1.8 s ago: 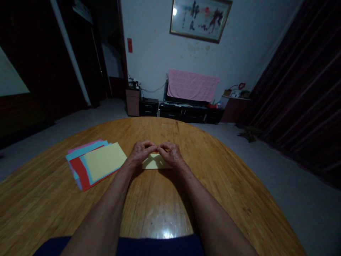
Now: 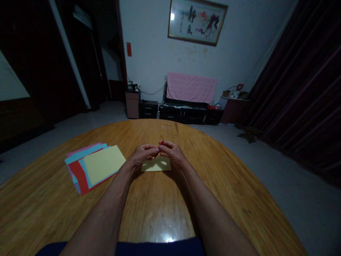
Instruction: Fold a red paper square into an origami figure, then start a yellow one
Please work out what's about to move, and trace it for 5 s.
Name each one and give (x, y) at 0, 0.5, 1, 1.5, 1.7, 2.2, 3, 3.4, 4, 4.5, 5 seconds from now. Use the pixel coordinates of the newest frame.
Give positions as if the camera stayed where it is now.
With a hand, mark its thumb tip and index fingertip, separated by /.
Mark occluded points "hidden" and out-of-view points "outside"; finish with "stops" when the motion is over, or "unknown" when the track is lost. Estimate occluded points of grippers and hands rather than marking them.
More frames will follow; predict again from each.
right hand: (159, 146)/(159, 144) (160, 148)/(158, 147) (159, 149)/(157, 148) (158, 151)/(159, 151) (159, 151)/(159, 151) (159, 149)/(160, 150) (156, 153)/(157, 154) (156, 155)/(155, 155) (156, 155)/(158, 156) (160, 147)/(160, 149) (163, 146)/(163, 145)

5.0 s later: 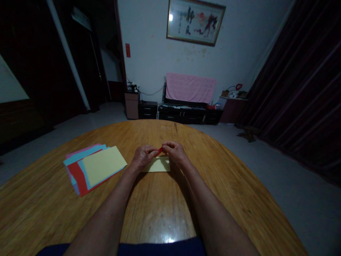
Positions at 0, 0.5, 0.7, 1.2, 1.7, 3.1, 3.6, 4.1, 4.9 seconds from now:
red origami figure: (160, 151) (161, 148) (161, 149) (164, 149) (178, 147) (190, 142) stops
left hand: (158, 152)/(160, 153) (154, 151)/(156, 151) (154, 151)/(156, 151) (156, 151)/(159, 152) (171, 147)/(173, 149) (184, 142)/(184, 141) (185, 141)/(184, 139) unknown
right hand: (163, 146)/(162, 146) (168, 145)/(168, 146) (168, 146)/(168, 146) (171, 148)/(171, 146) (190, 149)/(187, 143) (194, 147)/(194, 140) stops

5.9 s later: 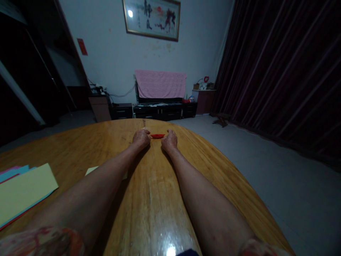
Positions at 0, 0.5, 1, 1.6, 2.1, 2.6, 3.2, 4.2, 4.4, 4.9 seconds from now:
red origami figure: (157, 136) (156, 135) (160, 131) (150, 134) (144, 136) (129, 136) (133, 137) (132, 138) (131, 137) (134, 136)
left hand: (149, 136)/(149, 134) (151, 137)/(151, 137) (156, 137)/(154, 140) (156, 141)/(157, 141) (143, 138)/(144, 132) (133, 141)/(136, 136) (133, 139)/(135, 134) (134, 140)/(133, 133) (133, 139)/(130, 131) (132, 140)/(129, 130)
right hand: (167, 138)/(167, 131) (167, 138)/(166, 131) (157, 133)/(158, 132) (155, 136)/(157, 132) (150, 137)/(149, 135) (132, 142)/(131, 137) (137, 143)/(132, 138) (135, 143)/(135, 136) (139, 140)/(139, 139) (141, 138)/(141, 137)

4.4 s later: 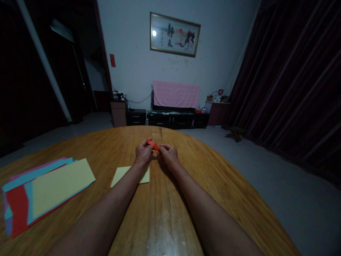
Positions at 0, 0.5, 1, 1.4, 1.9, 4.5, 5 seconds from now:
red origami figure: (153, 144) (156, 144) (162, 148) (171, 146) (173, 145) stops
left hand: (155, 146)/(152, 138) (154, 147)/(152, 138) (156, 148)/(158, 148) (165, 147)/(167, 146) (166, 145)/(167, 145) (137, 156)/(138, 155) unknown
right hand: (159, 147)/(159, 147) (162, 146)/(161, 145) (170, 147)/(168, 146) (178, 149)/(176, 143) (179, 149)/(177, 142) (157, 161)/(154, 154) (148, 183)/(145, 174)

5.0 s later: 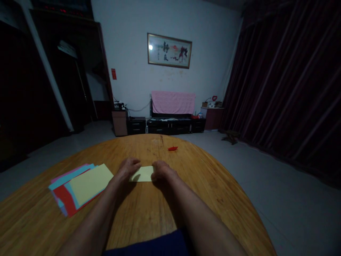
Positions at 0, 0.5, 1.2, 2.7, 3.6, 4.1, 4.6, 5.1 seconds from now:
small yellow paper: (143, 174) (140, 158) (139, 164) (140, 154) (138, 159) (138, 159) (139, 160) (137, 162)
right hand: (156, 180)/(153, 173) (151, 166)/(148, 163) (146, 165)/(145, 163) (146, 165)/(144, 162) (146, 160)/(146, 157) (147, 157)/(146, 158) (148, 158)/(147, 158) (147, 159)/(146, 160)

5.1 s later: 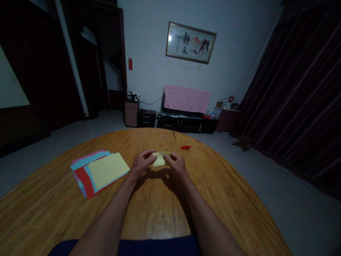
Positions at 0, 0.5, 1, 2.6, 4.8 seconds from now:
small yellow paper: (160, 159) (160, 161) (159, 160) (151, 152) (156, 175)
left hand: (158, 157)/(157, 152) (157, 158)/(157, 159) (157, 157)/(156, 159) unknown
right hand: (164, 155)/(162, 157) (163, 157)/(161, 158) (162, 157)/(160, 157) (154, 161)/(154, 161) (161, 167)/(158, 166)

